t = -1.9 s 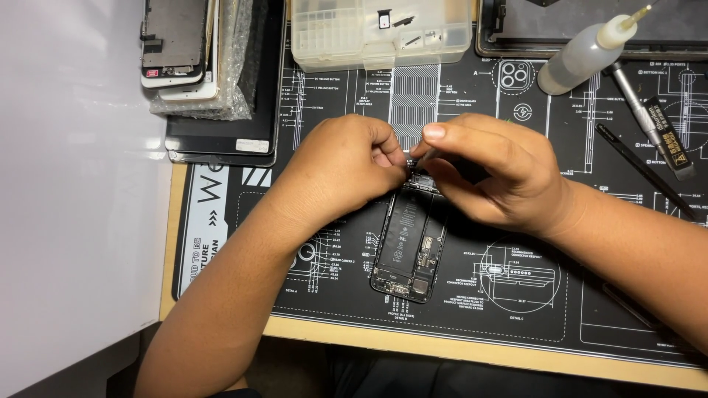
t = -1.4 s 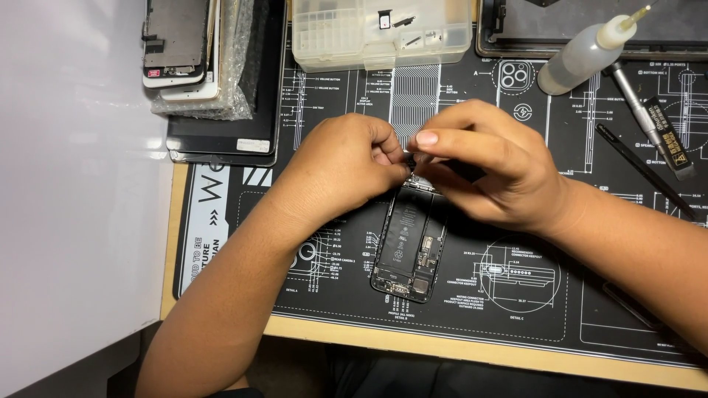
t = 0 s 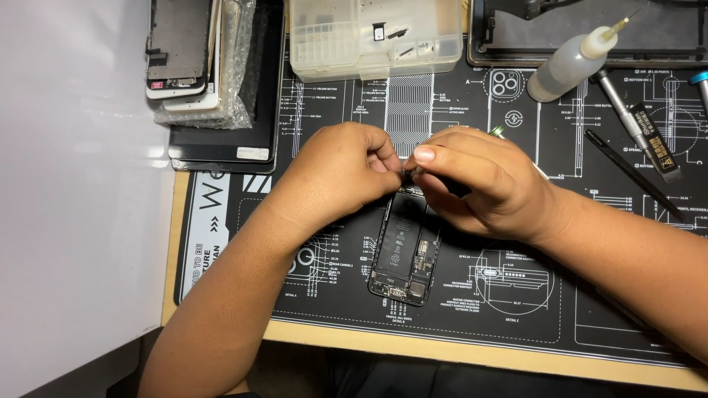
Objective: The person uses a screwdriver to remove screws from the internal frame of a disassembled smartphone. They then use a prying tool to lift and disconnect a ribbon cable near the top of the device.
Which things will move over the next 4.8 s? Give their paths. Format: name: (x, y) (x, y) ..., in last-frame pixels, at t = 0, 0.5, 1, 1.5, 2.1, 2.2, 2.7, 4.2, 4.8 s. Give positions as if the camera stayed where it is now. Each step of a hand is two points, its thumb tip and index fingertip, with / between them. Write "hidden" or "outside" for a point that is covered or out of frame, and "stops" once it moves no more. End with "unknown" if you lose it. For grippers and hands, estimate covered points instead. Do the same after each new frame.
silver precision screwdriver with red cap: (415, 169) (453, 150) (435, 167) (434, 171) (440, 190) (452, 223) (455, 177) (493, 137) (485, 116)
left hand: (390, 179)/(393, 182) (399, 177)/(400, 182) (394, 173)/(397, 181) (399, 176)/(398, 181) (397, 176)/(397, 181) (397, 175)/(396, 182) (399, 178)/(397, 183) (404, 174)/(405, 178) (412, 175)/(406, 180)
right hand: (422, 177)/(423, 152) (452, 162)/(474, 116) (434, 177)/(451, 149) (441, 178)/(452, 158) (444, 199)/(459, 185) (465, 223)/(434, 208) (441, 183)/(443, 173) (470, 149)/(498, 119) (464, 134)/(512, 47)

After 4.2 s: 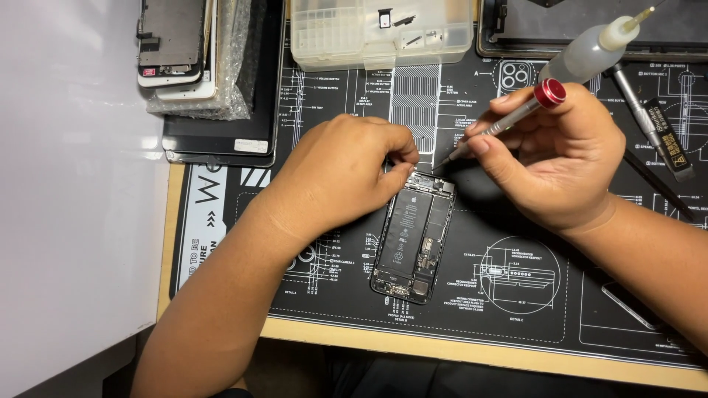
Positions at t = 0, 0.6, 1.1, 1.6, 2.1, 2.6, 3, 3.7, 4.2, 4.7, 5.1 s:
silver precision screwdriver with red cap: (499, 126) (491, 104) (475, 101) (475, 99) (475, 99) (469, 126) (442, 162) (434, 160) (404, 175) (406, 172) (406, 169)
left hand: (406, 164)/(407, 168) (414, 165)/(408, 171) (401, 168)/(400, 176) (388, 161)/(395, 176) (385, 158)/(394, 171) (381, 185)/(397, 175) (378, 171)/(397, 178) (392, 164)/(394, 177) (393, 168)/(391, 173) (387, 168)/(392, 177) (399, 172)/(391, 173)
right hand: (475, 139)/(505, 108) (469, 123)/(522, 32) (469, 113)/(508, 32) (470, 107)/(508, 31) (469, 107)/(508, 30) (461, 141)/(503, 71) (442, 176)/(467, 127) (430, 172)/(453, 125) (413, 198)/(404, 162) (417, 194)/(407, 157) (408, 181)/(409, 154)

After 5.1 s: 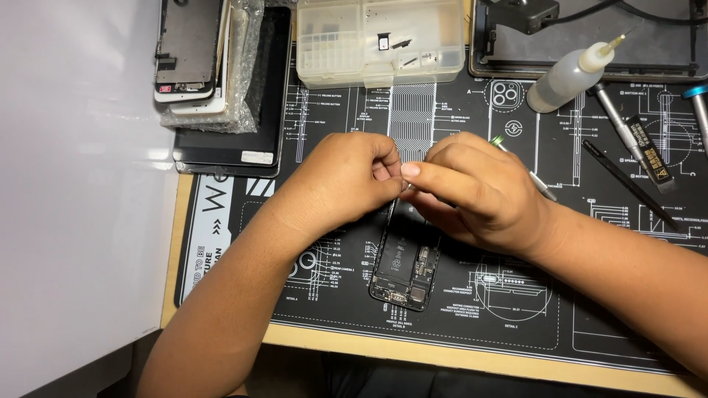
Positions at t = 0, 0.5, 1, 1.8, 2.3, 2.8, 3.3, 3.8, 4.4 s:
silver precision screwdriver with red cap: (408, 182) (408, 185) (529, 94) (517, 99) (558, 112) (567, 144) (524, 138) (522, 133) (524, 164)
opened smartphone with exposed battery: (408, 247) (409, 247) (413, 246) (419, 232) (425, 230) (429, 234) stops
left hand: (401, 185)/(393, 186) (395, 183)/(396, 187) (392, 186)/(406, 186) (389, 296)/(445, 160) (397, 296)/(447, 161) (422, 207)/(420, 156) (395, 170)/(383, 179) (389, 172)/(387, 178) (448, 168)/(442, 153)
right hand: (410, 194)/(411, 168) (415, 194)/(411, 170) (505, 101)/(530, 61) (502, 107)/(513, 65) (533, 120)/(542, 85) (553, 147)/(575, 123) (510, 151)/(521, 137) (509, 146)/(517, 134) (511, 177)/(525, 160)

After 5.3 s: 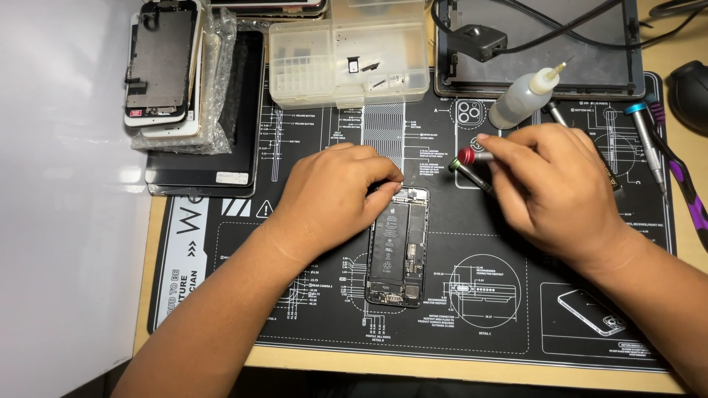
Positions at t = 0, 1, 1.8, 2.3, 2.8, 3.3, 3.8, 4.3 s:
silver precision screwdriver with red cap: (489, 157) (483, 136) (506, 135) (514, 146) (495, 162) (492, 164) stops
left hand: (394, 184)/(393, 183) (371, 175)/(360, 188) (366, 180)/(367, 177) (365, 156)/(368, 151) (419, 193)/(415, 181) (420, 195)/(420, 185) stops
right hand: (495, 161)/(486, 139) (476, 145)/(482, 130) (503, 145)/(544, 95) (505, 156)/(553, 109) (485, 169)/(527, 122) (484, 171)/(521, 126) stops

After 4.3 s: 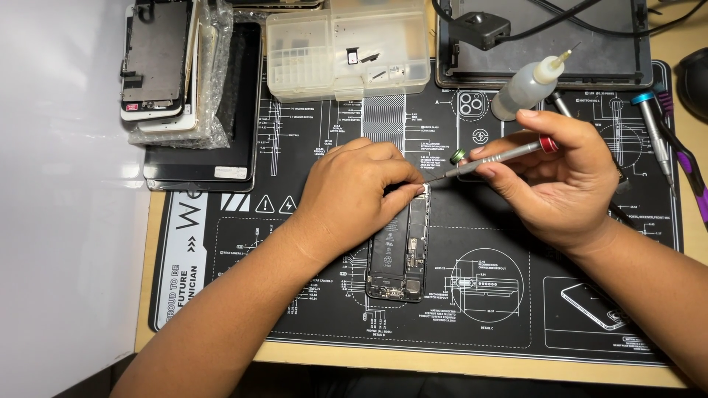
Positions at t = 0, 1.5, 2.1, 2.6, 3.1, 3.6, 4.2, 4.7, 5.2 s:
silver precision screwdriver with red cap: (492, 160) (496, 151) (495, 146) (496, 147) (494, 150) (496, 152) (497, 154) (498, 154) (506, 156)
left hand: (421, 187)/(418, 182) (416, 188)/(413, 182) (413, 185)/(412, 181) (391, 194)/(393, 175) (388, 238)/(399, 176) (402, 189)/(401, 189) (402, 191)/(405, 190) (401, 190)/(406, 191) (396, 186)/(400, 178)
right hand: (483, 168)/(521, 121) (491, 157)/(527, 100) (486, 154)/(514, 102) (489, 155)/(522, 102) (487, 158)/(516, 107) (491, 156)/(524, 107) (491, 158)/(522, 112) (493, 160)/(530, 107) (500, 165)/(543, 115)

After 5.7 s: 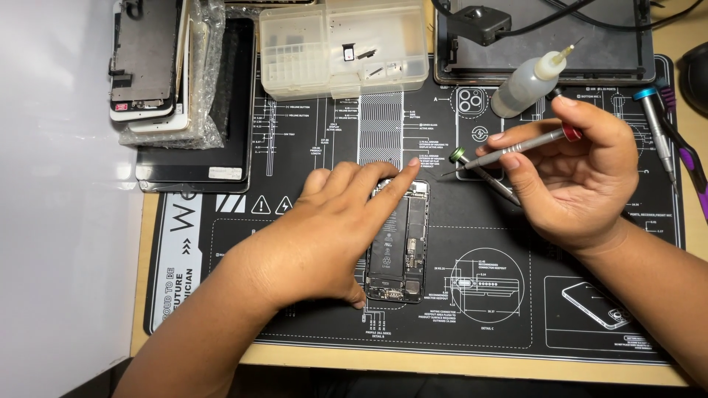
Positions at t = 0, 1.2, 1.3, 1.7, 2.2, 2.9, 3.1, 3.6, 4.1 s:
silver precision screwdriver with red cap: (513, 149) (546, 141) (542, 144) (509, 148) (500, 170) (505, 180) (478, 195) (461, 201) (454, 200)
opened smartphone with exposed battery: (396, 242) (410, 246) (416, 244) (427, 238) (437, 227) (437, 227) (435, 228) (442, 229) (443, 229)
left hand: (360, 310)/(414, 161) (394, 302)/(417, 171) (405, 300)/(414, 171) (427, 292)/(401, 176) (425, 286)/(413, 149) (386, 239)/(397, 160) (393, 236)/(413, 165) (401, 245)/(402, 178) (406, 244)/(399, 179)
right hand: (506, 156)/(555, 109) (546, 138)/(563, 134) (542, 143)/(561, 136) (518, 158)/(541, 156) (505, 176)/(488, 149) (491, 186)/(484, 159) (474, 199)/(462, 179) (461, 205)/(451, 190) (451, 203)/(448, 192)

